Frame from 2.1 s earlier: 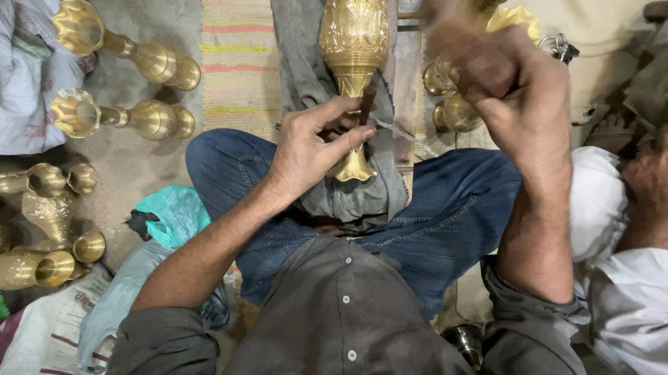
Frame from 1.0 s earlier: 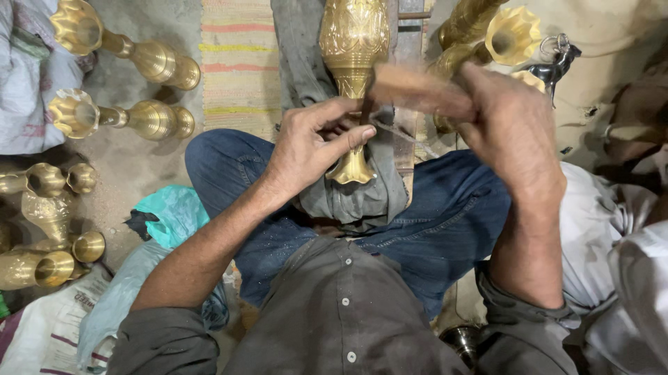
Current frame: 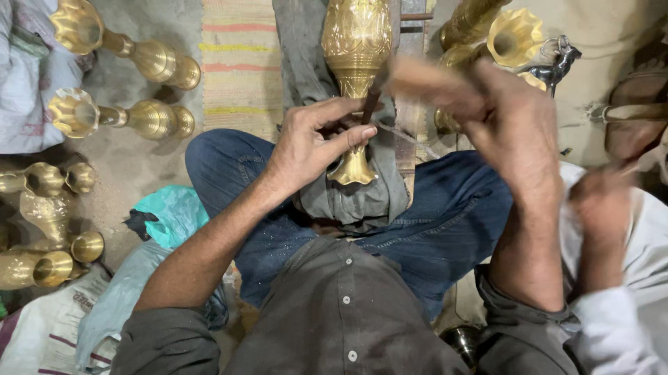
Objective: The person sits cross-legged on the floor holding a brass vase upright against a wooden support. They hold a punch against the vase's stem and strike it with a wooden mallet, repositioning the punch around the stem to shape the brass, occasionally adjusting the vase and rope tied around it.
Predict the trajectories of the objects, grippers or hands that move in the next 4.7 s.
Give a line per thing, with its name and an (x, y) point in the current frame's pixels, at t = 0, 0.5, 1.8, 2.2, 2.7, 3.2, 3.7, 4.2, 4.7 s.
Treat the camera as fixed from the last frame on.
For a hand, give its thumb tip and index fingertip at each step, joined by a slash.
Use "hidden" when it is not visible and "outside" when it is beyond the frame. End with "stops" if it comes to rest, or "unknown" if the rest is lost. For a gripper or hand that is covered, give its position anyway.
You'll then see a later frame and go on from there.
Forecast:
wooden mallet: (444, 90) (472, 67) (444, 95) (440, 97) (463, 83) (372, 194) (372, 180) (424, 94) (438, 95)
dark metal punch: (372, 102) (371, 108) (372, 107) (371, 109) (371, 112) (287, 97) (351, 108) (369, 108) (373, 104)
left hand: (369, 136)/(368, 108) (369, 135)/(369, 107) (371, 136)/(374, 105) (368, 135)/(372, 105) (366, 138)/(374, 110) (296, 104)/(294, 78) (355, 136)/(357, 103) (367, 134)/(366, 103) (371, 131)/(368, 100)
right hand: (459, 111)/(473, 82) (455, 107)/(480, 85) (469, 113)/(479, 97) (467, 117)/(477, 94) (474, 119)/(481, 86) (385, 206)/(385, 173) (384, 195)/(389, 168) (441, 134)/(453, 88) (451, 119)/(470, 100)

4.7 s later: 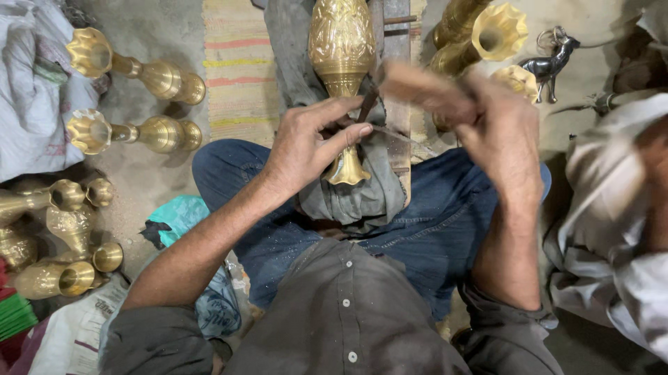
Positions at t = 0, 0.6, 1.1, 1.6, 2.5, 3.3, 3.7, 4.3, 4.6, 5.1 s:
wooden mallet: (433, 94) (460, 69) (428, 103) (434, 99) (458, 87) (437, 103) (436, 105) (480, 83) (439, 110) (440, 113)
dark metal punch: (367, 106) (368, 107) (367, 109) (368, 108) (368, 113) (367, 114) (367, 117) (369, 119) (367, 124) (365, 127)
left hand: (367, 132)/(363, 102) (366, 133)/(364, 101) (366, 133)/(363, 102) (366, 134)/(365, 103) (365, 136)/(366, 107) (363, 137)/(368, 107) (364, 139)/(367, 108) (359, 139)/(369, 110) stops
right hand: (448, 116)/(464, 96) (444, 115)/(459, 90) (451, 128)/(458, 94) (448, 125)/(464, 99) (463, 113)/(478, 102) (471, 122)/(481, 105) (471, 121)/(477, 100) (462, 123)/(472, 101) (474, 120)/(477, 105) (463, 129)/(479, 107)

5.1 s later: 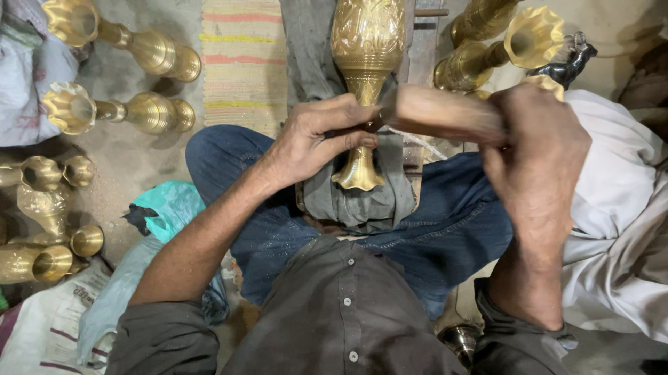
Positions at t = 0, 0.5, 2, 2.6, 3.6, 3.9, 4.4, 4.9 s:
wooden mallet: (457, 117) (473, 117) (446, 80) (506, 31) (452, 61) (442, 78) (446, 61) (465, 48)
dark metal punch: (375, 123) (377, 125) (360, 104) (357, 108) (362, 102) (360, 106) (362, 99) (362, 100)
left hand: (367, 140)/(381, 111) (363, 149)/(378, 117) (368, 124)/(355, 92) (363, 125)/(350, 96) (368, 125)/(359, 93) stops
right hand: (479, 135)/(499, 115) (480, 137)/(496, 115) (463, 116)/(477, 74) (472, 64)/(485, 52) (458, 80)/(482, 55) (467, 84)/(482, 61) (459, 84)/(478, 49) (451, 90)/(473, 58)

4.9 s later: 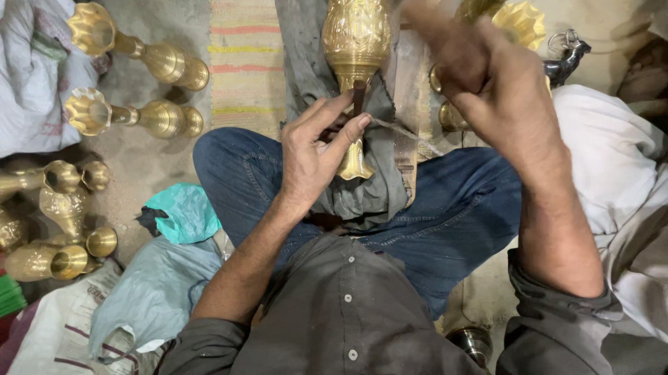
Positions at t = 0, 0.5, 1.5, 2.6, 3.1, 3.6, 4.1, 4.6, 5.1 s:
wooden mallet: (454, 47) (437, 60) (425, 72) (445, 56) (469, 40) (465, 55) (452, 72) (449, 75) (456, 71)
dark metal punch: (358, 100) (360, 100) (361, 103) (364, 108) (370, 104) (373, 105) (378, 107) stops
left hand: (365, 123)/(355, 96) (365, 123)/(355, 96) (369, 125)/(360, 101) (373, 129)/(366, 98) (376, 127)/(371, 99) (380, 127)/(375, 98) (383, 127)/(380, 99) (381, 128)/(384, 106) (385, 130)/(389, 107)
right hand: (444, 88)/(462, 55) (440, 85)/(459, 48) (441, 89)/(459, 59) (457, 81)/(467, 44) (460, 59)/(481, 44) (468, 79)/(483, 54) (478, 78)/(481, 67) (487, 91)/(485, 52) (481, 79)/(492, 59)

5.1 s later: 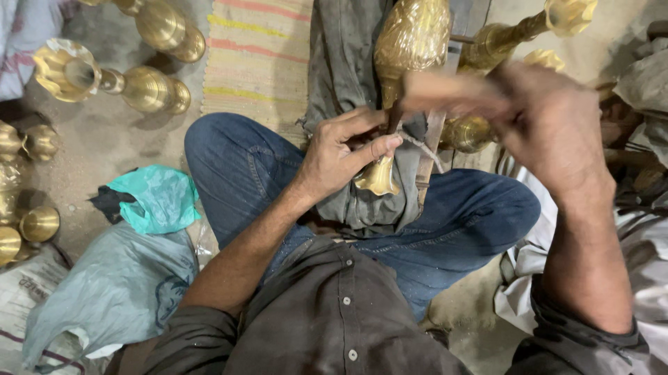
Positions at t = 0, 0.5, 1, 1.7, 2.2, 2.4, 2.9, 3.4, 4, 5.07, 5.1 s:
wooden mallet: (464, 97) (496, 78) (495, 85) (444, 122) (402, 221) (381, 217) (358, 186) (398, 112) (441, 97) (449, 99) (443, 106)
dark metal punch: (395, 120) (395, 122) (394, 127) (378, 137) (221, 106) (268, 112) (359, 100) (331, 117) (388, 112) (394, 124) (393, 124)
left hand: (397, 143)/(402, 121) (394, 148)/(402, 121) (392, 154)/(400, 124) (384, 158)/(388, 140) (229, 106)/(222, 87) (277, 115)/(271, 93) (369, 110)/(377, 86) (338, 123)/(343, 101) (387, 137)/(386, 108) (386, 148)/(387, 120) (385, 148)/(387, 120)
right hand: (486, 109)/(500, 93) (491, 124)/(496, 87) (476, 121)/(494, 89) (477, 138)/(489, 112) (403, 216)/(390, 188) (385, 217)/(370, 194) (367, 205)/(368, 177) (391, 146)/(407, 112) (412, 133)/(436, 100) (422, 138)/(445, 122) (420, 140)/(443, 123)

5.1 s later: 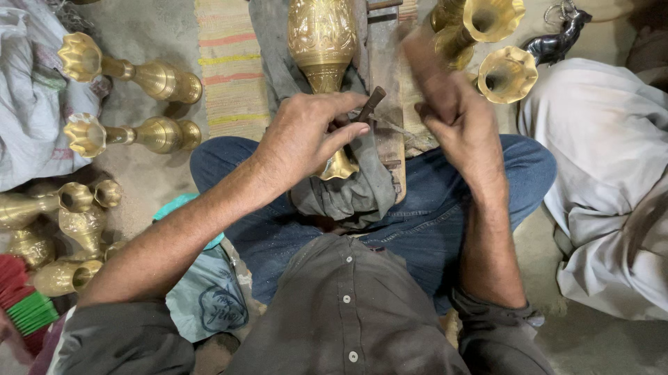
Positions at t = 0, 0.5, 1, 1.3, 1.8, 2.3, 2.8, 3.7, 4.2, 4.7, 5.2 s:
wooden mallet: (431, 73) (427, 80) (420, 90) (435, 76) (414, 96) (430, 79) (412, 93) (417, 94) (431, 73) (418, 88) (443, 52)
right hand: (416, 115)/(437, 91) (416, 112)/(438, 95) (415, 121)/(430, 96) (417, 114)/(439, 89) (414, 121)/(431, 104) (416, 122)/(439, 108) (423, 132)/(435, 99) (427, 129)/(434, 95) (416, 115)/(435, 73) (428, 119)/(438, 84) (426, 100)/(455, 73)

